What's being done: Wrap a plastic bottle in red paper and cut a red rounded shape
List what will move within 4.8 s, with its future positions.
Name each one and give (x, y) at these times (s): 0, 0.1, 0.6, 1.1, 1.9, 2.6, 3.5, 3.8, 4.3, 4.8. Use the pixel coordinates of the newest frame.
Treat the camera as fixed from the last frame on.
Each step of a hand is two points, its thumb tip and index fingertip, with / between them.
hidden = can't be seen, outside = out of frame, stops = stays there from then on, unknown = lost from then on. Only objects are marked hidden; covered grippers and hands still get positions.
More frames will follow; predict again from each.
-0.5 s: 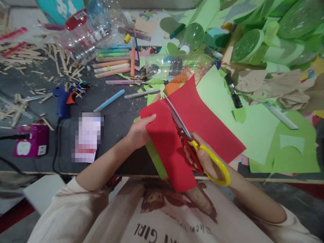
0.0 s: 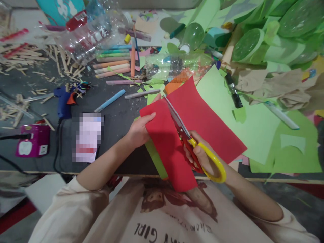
scissors with yellow and red handles: hidden (191, 140) (238, 126) (242, 114) stops
wide red paper piece: (205, 122) (205, 122) (203, 126) (203, 126) (207, 121) (190, 118) (193, 116) (195, 116) (198, 115) (199, 113)
narrow red paper strip: (169, 145) (168, 144) (165, 139) stops
clear plastic bottle with blue cap: (176, 68) (176, 68) (176, 68) (176, 68) (176, 68) (176, 65) (181, 108) (181, 105) (179, 105) (177, 103)
left hand: (156, 113)/(162, 102) (156, 112)/(162, 102) (140, 101)/(133, 88) (162, 120)/(168, 122) (160, 116)/(158, 96) (160, 113)/(159, 111) (154, 106)/(155, 101) (156, 110)/(158, 104) (160, 118)/(166, 103) (159, 120)/(167, 102)

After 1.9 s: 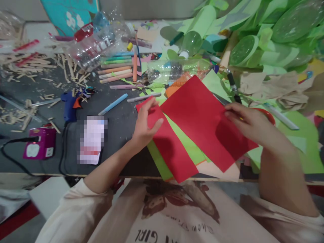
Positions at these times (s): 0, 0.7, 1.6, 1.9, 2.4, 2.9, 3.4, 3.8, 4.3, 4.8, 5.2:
wide red paper piece: (208, 123) (191, 119) (194, 118) (196, 117) (198, 116) (200, 115) (199, 115) (200, 116) stops
clear plastic bottle with blue cap: (178, 72) (176, 70) (182, 110) (182, 108) (180, 107) (178, 106) (179, 105) (183, 104) (185, 100) (188, 101) (181, 104)
left hand: (162, 118)/(159, 99) (161, 116)/(160, 113) (156, 109)/(156, 104) (158, 113)/(160, 106) (161, 121)/(168, 106) (161, 122)/(168, 105) (161, 123)/(168, 106) (164, 128)/(172, 109) (163, 129)/(172, 109) (167, 133)/(176, 113) (169, 131)/(171, 106)
right hand: (224, 115)/(222, 118) (179, 79)/(179, 58) (188, 120)/(177, 115) (187, 121)/(183, 103) (184, 121)/(186, 99) (192, 118)/(185, 103) (185, 128)/(180, 111) (191, 119)/(184, 105) (192, 118)/(188, 102) (189, 123)/(187, 102) (182, 132)/(179, 108)

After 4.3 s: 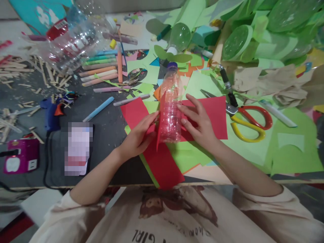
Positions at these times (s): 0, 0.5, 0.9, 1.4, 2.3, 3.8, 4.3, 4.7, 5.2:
clear plastic bottle with blue cap: (171, 105) (174, 106) (167, 109) (170, 108) (167, 112) (164, 113) stops
left hand: (152, 136)/(159, 115) (157, 140)/(164, 118) (159, 137)/(159, 109) (170, 133)/(169, 105) (168, 135)/(166, 103) unknown
right hand: (182, 121)/(177, 105) (179, 128)/(176, 106) (173, 138)/(168, 112) (177, 132)/(176, 104) (174, 127)/(171, 105) (171, 140)/(164, 109) (169, 138)/(164, 109) (170, 135)/(160, 122) (170, 137)/(161, 122)

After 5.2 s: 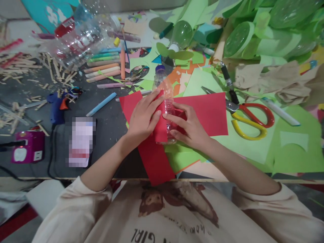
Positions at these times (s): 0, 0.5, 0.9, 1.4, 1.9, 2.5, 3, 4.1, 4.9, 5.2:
wide red paper piece: (184, 116) (175, 114) (171, 115) (168, 118) (168, 115) (165, 119) (166, 119) (162, 120) (162, 124) (164, 122)
clear plastic bottle with blue cap: (164, 107) (167, 103) (164, 101) (162, 100) (162, 102) (160, 105) (161, 104) (158, 105) (156, 110) (159, 106)
left hand: (160, 113)/(166, 98) (164, 111)/(157, 95) (163, 111)/(164, 103) (164, 114)/(158, 101) (160, 112)/(162, 101) (162, 112)/(162, 103) (163, 112)/(164, 102) (158, 109)/(163, 107) (163, 114)/(161, 107) (155, 111)/(160, 104)
right hand: (170, 131)/(161, 117) (177, 126)/(172, 115) (177, 131)/(173, 118) (172, 132)/(170, 117) (178, 124)/(174, 108) (170, 131)/(172, 109) (173, 129)/(173, 111) (172, 135)/(160, 123) (168, 137)/(169, 116) (174, 130)/(170, 112)

